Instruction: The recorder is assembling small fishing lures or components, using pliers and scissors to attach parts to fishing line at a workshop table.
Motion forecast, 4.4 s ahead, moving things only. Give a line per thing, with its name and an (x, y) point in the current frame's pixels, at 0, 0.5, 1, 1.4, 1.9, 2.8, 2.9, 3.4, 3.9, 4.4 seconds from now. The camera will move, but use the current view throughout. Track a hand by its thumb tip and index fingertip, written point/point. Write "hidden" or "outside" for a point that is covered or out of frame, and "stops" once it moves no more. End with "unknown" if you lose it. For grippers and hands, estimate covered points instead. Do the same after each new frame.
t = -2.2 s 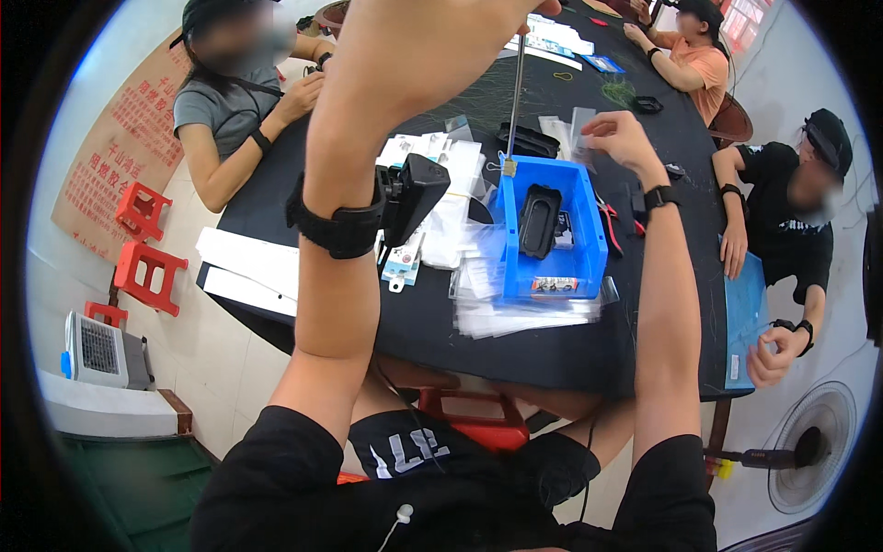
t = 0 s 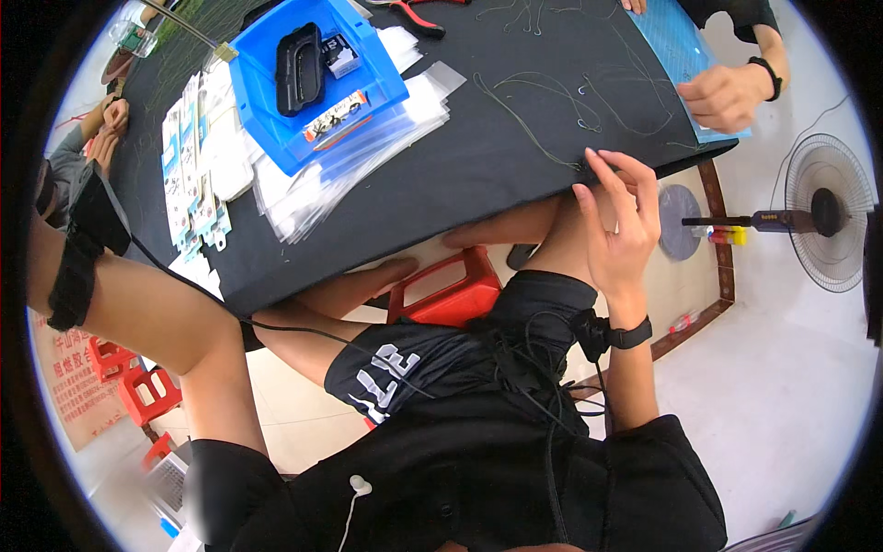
green fishing line with hook: (531, 135) (533, 136) (580, 117) outside outside outside outside outside outside (477, 9)
right hand: (581, 188)/(591, 156) (590, 187)/(594, 179) (592, 121)/(602, 113) unknown

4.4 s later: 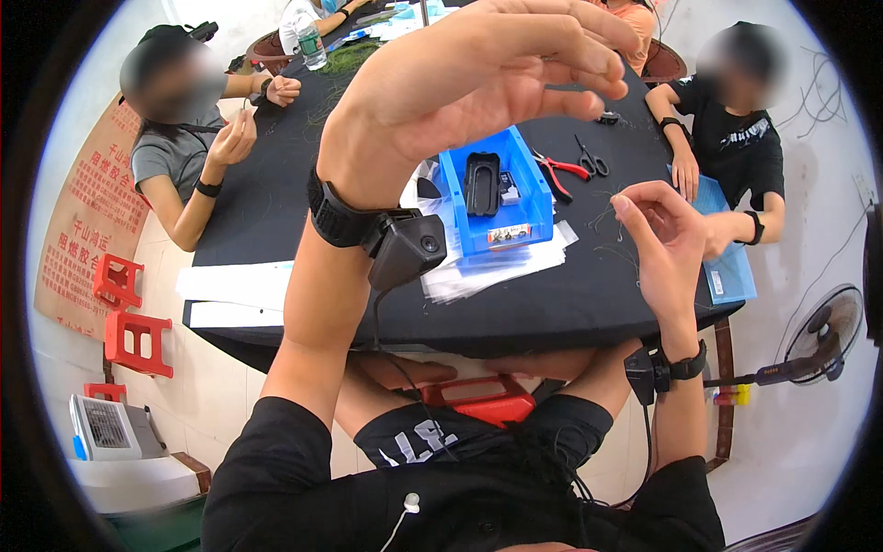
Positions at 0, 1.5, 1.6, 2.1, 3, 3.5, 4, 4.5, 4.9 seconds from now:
green fishing line with hook: (613, 204) (678, 209) (682, 218) (658, 185) (622, 40) outside outside outside outside
red-handled pliers: (557, 170) hidden hidden hidden (566, 147) (662, 22) outside (570, 7) (553, 12)
left hand: (600, 44)/(626, 38) (674, 150)/(720, 131) (654, 179)/(674, 182) (635, 174)/(647, 169) (605, 35)/(608, 33) outside outside outside outside
right hand: (618, 201)/(619, 198) (679, 229)/(660, 232) (696, 222)/(675, 236) (674, 193)/(644, 176) (569, 157)/(583, 151) (652, 32)/outside (555, 0)/outside (549, 3)/outside outside

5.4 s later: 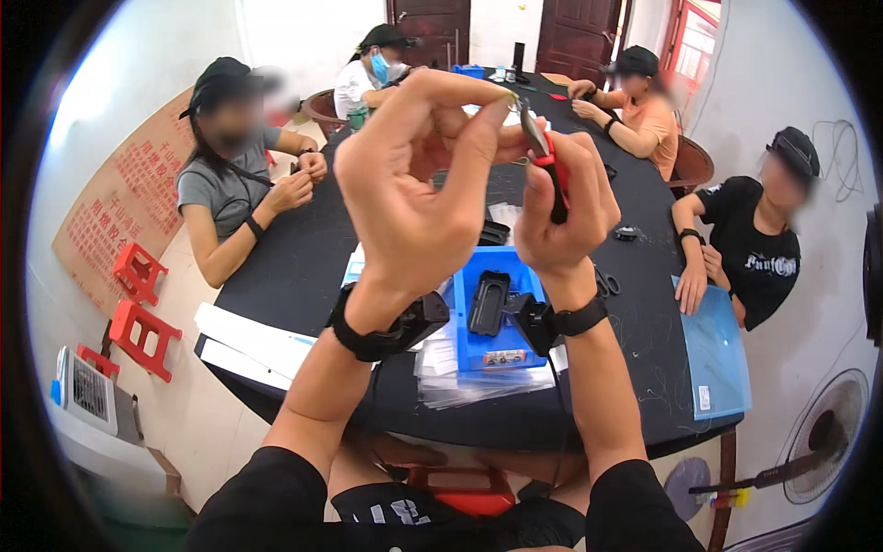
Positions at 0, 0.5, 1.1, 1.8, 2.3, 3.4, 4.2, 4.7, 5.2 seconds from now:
green fishing line with hook: (515, 101) (516, 104) (537, 119) (543, 120) (551, 109) (543, 107) (547, 108) (544, 114) (456, 81)
red-handled pliers: (544, 155) (542, 154) (569, 135) (601, 135) (664, 135) (603, 148) (594, 151) (579, 150) (651, 140)
left hand: (492, 110)/(500, 97) (490, 108)/(498, 102) (515, 122)/(522, 111) (516, 123)/(526, 105) (519, 119)/(530, 101) (508, 119)/(518, 98) (516, 124)/(527, 103) (504, 122)/(518, 102) (438, 91)/(449, 76)
right hand: (510, 156)/(536, 133) (522, 159)/(529, 141) (568, 144)/(553, 122) (567, 139)/(583, 115) (566, 127)/(611, 103) (549, 165)/(600, 108) (550, 159)/(590, 114) (562, 161)/(567, 135) (669, 153)/(612, 125)

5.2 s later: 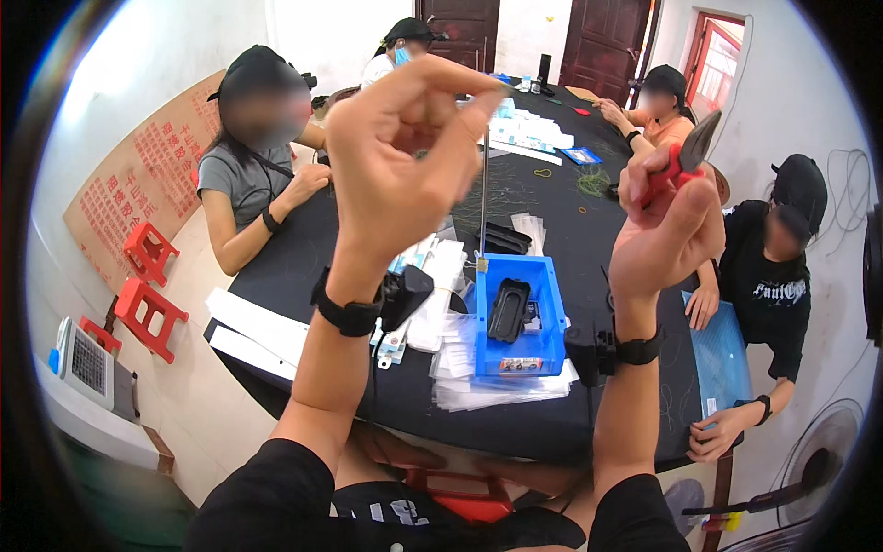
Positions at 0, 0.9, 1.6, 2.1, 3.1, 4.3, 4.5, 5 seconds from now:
green fishing line with hook: (508, 94) (596, 155) (585, 153) (588, 147) (581, 154) (580, 161) stops
red-handled pliers: (680, 166) (700, 227) (672, 186) (687, 191) (660, 185) (666, 169) (670, 169) (672, 176)
left hand: (490, 101)/(501, 88) (554, 154)/(583, 140) (554, 155)/(575, 141) (554, 154)/(570, 138) (555, 159)/(570, 145) (551, 151)/(586, 138) (554, 156)/(580, 142) (541, 164)/(560, 139)
right hand: (697, 179)/(645, 148) (582, 174)/(659, 160) (592, 161)/(631, 147) (605, 158)/(644, 140) (590, 164)/(625, 135) (586, 164)/(614, 139) (590, 165)/(617, 138) (590, 169)/(621, 144)

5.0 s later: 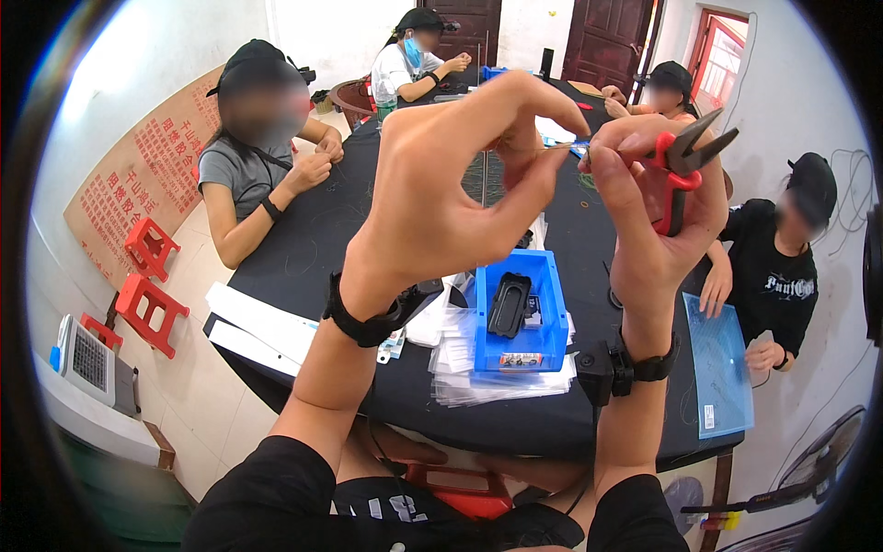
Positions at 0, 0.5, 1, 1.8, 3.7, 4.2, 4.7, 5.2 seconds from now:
green fishing line with hook: (582, 155) (590, 154) (597, 151) (599, 142) (603, 149) (602, 152) (610, 146) (621, 163)
red-handled pliers: (680, 168) (684, 176) (691, 172) (692, 160) (727, 190) (724, 199) (720, 185) (716, 177)
left hand: (543, 155)/(563, 128) (562, 169)/(554, 154) (562, 151)/(563, 142) (566, 141)/(568, 132) (582, 131)/(600, 150) (584, 132)/(594, 147) (584, 133)/(609, 140) (603, 164)/(603, 167)
right hand: (595, 160)/(628, 134) (595, 160)/(632, 138) (603, 163)/(639, 138) (596, 160)/(641, 119) (628, 164)/(666, 138) (632, 160)/(666, 140) (627, 166)/(664, 140) (623, 183)/(657, 149)

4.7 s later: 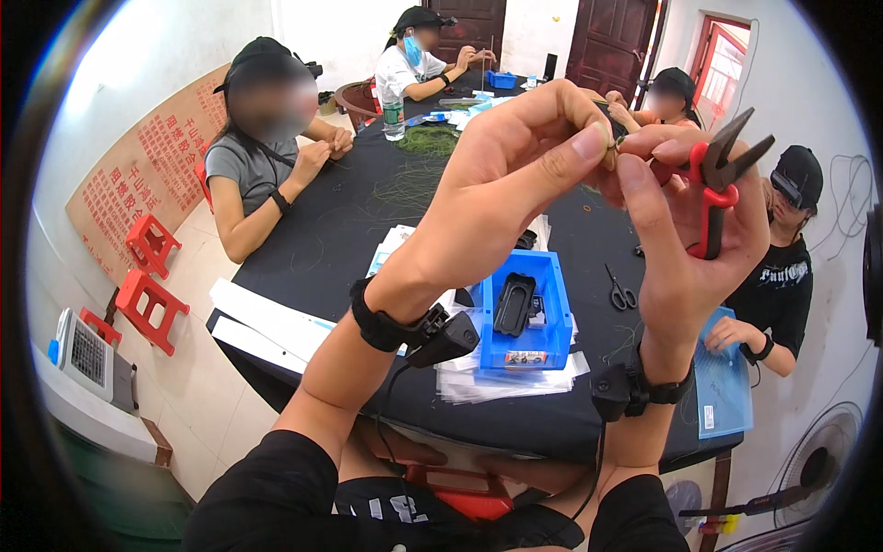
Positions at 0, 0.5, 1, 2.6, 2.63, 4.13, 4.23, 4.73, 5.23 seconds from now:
green fishing line with hook: (615, 146) (625, 163) (625, 180) (621, 159) (621, 159) (612, 148) stops
red-handled pliers: (715, 182) (712, 175) (706, 189) (709, 184) (709, 184) (714, 166) (705, 162) (704, 163) (696, 155)
left hand: (593, 134)/(615, 141) (609, 162)/(609, 165) (608, 175)/(602, 183) (599, 161)/(606, 148) (599, 160)/(606, 147) (590, 147)/(600, 139) (591, 148)/(599, 140) (596, 153)/(602, 143) (593, 157)/(595, 145)
right hand: (630, 165)/(664, 142) (627, 181)/(657, 150) (623, 198)/(655, 170) (621, 183)/(657, 152) (623, 183)/(658, 152) (641, 181)/(662, 143) (637, 180)/(656, 143) (628, 168)/(651, 139) (627, 159)/(648, 128)

